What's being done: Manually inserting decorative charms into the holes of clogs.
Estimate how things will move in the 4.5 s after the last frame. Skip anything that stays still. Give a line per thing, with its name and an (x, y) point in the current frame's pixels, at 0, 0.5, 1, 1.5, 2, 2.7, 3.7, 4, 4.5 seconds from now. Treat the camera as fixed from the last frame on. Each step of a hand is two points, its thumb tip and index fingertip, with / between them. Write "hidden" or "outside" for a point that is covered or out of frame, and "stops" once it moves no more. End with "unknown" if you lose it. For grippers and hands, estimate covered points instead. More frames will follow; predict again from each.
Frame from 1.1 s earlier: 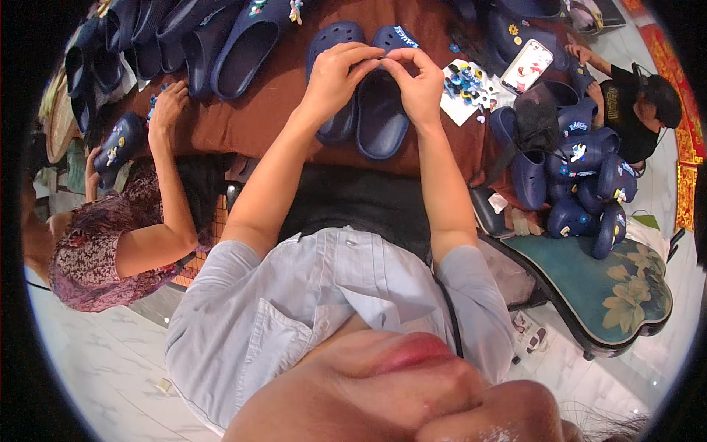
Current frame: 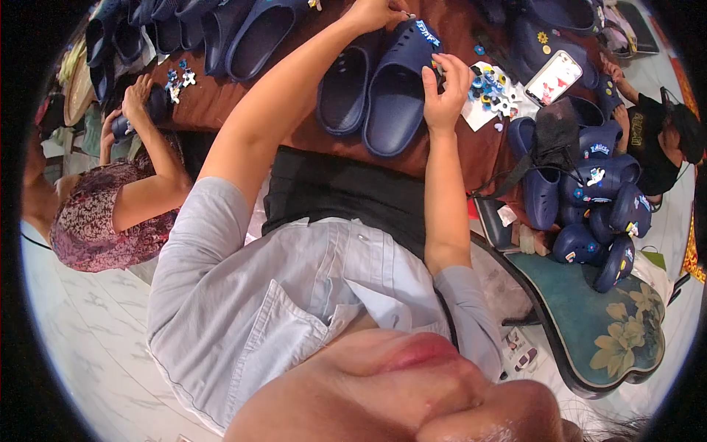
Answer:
small shoe charm: (410, 15) (414, 26) (412, 27) hidden hidden hidden (415, 28) stops
left hand: (409, 18)/(404, 16) (406, 29)/(408, 23) (409, 30)/(409, 28) (401, 28)/(405, 31) (402, 30)/(409, 32) stops

